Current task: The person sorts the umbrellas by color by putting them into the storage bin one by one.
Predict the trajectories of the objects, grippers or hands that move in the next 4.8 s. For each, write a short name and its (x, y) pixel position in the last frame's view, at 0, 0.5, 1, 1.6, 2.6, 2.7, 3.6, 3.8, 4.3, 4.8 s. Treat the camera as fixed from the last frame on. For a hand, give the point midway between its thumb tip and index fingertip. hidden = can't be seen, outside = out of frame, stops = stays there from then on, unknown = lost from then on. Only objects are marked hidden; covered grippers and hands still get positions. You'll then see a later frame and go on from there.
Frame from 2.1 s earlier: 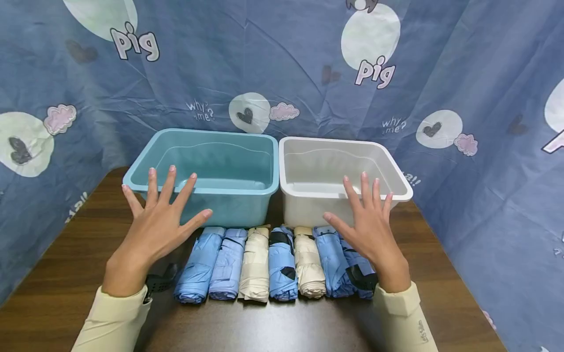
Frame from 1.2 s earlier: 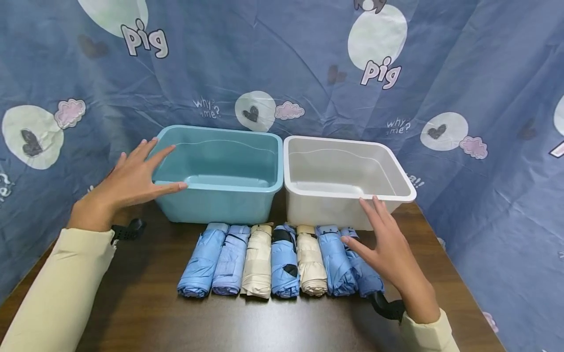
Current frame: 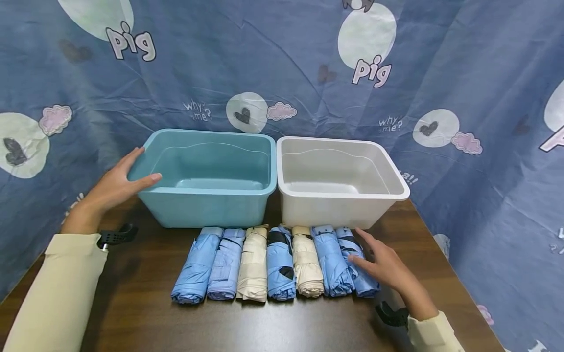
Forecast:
light blue folded umbrella with black markings: (359, 265) (357, 264) (358, 264) (358, 265) (355, 249) (351, 241) (299, 167) (286, 160) (248, 145) (215, 145)
right hand: (344, 242) (339, 243) (339, 242) (342, 243) (340, 223) (338, 216) (292, 143) (279, 134) (243, 123) (213, 124)

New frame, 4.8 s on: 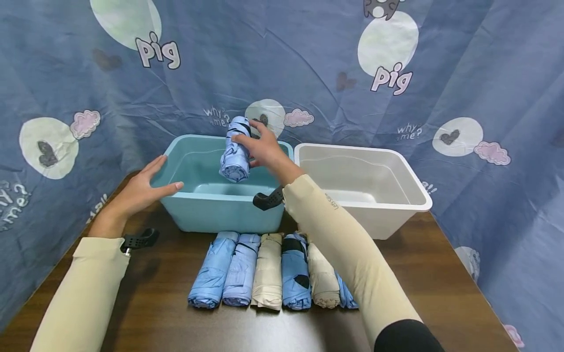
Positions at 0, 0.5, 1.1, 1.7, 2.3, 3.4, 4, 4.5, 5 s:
light blue folded umbrella with black markings: (236, 150) (211, 160) (202, 174) (202, 183) (208, 189) stops
right hand: (233, 129) (208, 140) (199, 156) (194, 166) (193, 168) (213, 157) (245, 169) (282, 191) (309, 215)

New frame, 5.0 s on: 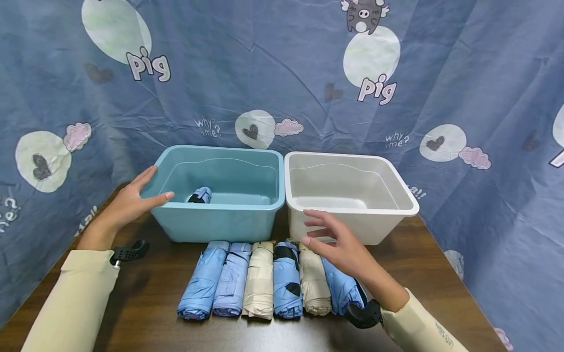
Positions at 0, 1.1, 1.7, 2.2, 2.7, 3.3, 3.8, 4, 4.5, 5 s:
blue folded umbrella: (341, 286) (341, 286) (341, 286) (341, 286) (340, 277) (338, 277) (339, 277) (343, 276) stops
right hand: (295, 224) (329, 249) (328, 257) (325, 261) (322, 261) (322, 261) (325, 260) (329, 260) (334, 259) (335, 258)

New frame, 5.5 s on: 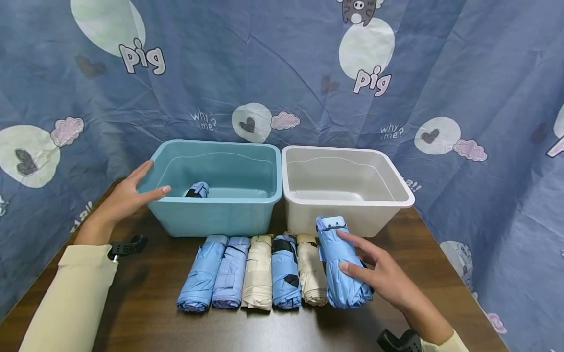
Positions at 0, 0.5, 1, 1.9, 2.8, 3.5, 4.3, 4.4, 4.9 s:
blue folded umbrella: (342, 264) (337, 252) (315, 234) (279, 188) (244, 165) (225, 163) (220, 172) (222, 173) (222, 181)
right hand: (332, 248) (327, 236) (308, 218) (271, 174) (236, 150) (219, 147) (213, 158) (214, 160) (213, 167)

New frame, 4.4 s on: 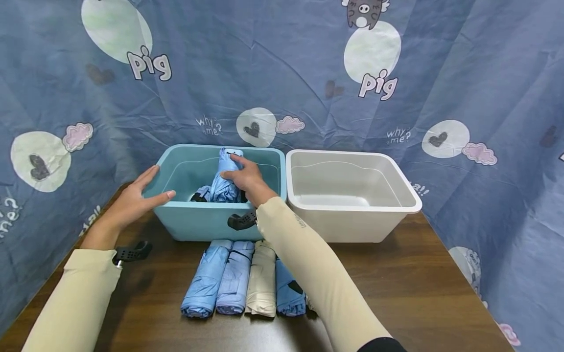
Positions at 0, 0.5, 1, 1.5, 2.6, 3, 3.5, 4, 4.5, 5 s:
blue folded umbrella: (227, 178) (226, 185) (227, 188) (221, 190) stops
right hand: (219, 164) (218, 172) (220, 176) (216, 173) (211, 168) (219, 165) (230, 177) (262, 184) (290, 206) (303, 225)

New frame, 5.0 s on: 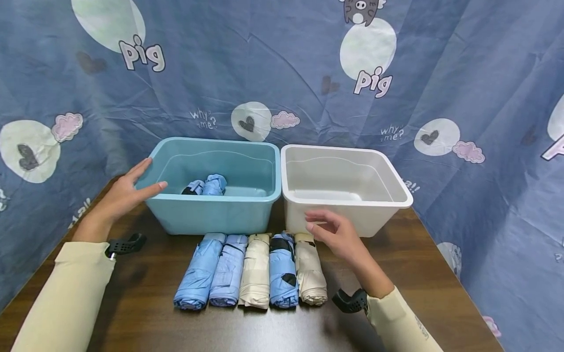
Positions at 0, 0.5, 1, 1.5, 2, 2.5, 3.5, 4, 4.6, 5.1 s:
cream folded umbrella: (309, 269) (309, 269) (309, 269) (309, 269) (309, 270) (309, 270) (310, 270) (310, 268) (316, 264) (323, 262)
right hand: (298, 220) (304, 238) (306, 247) (305, 251) (301, 254) (299, 255) (295, 257) (298, 257) (305, 253) (312, 250)

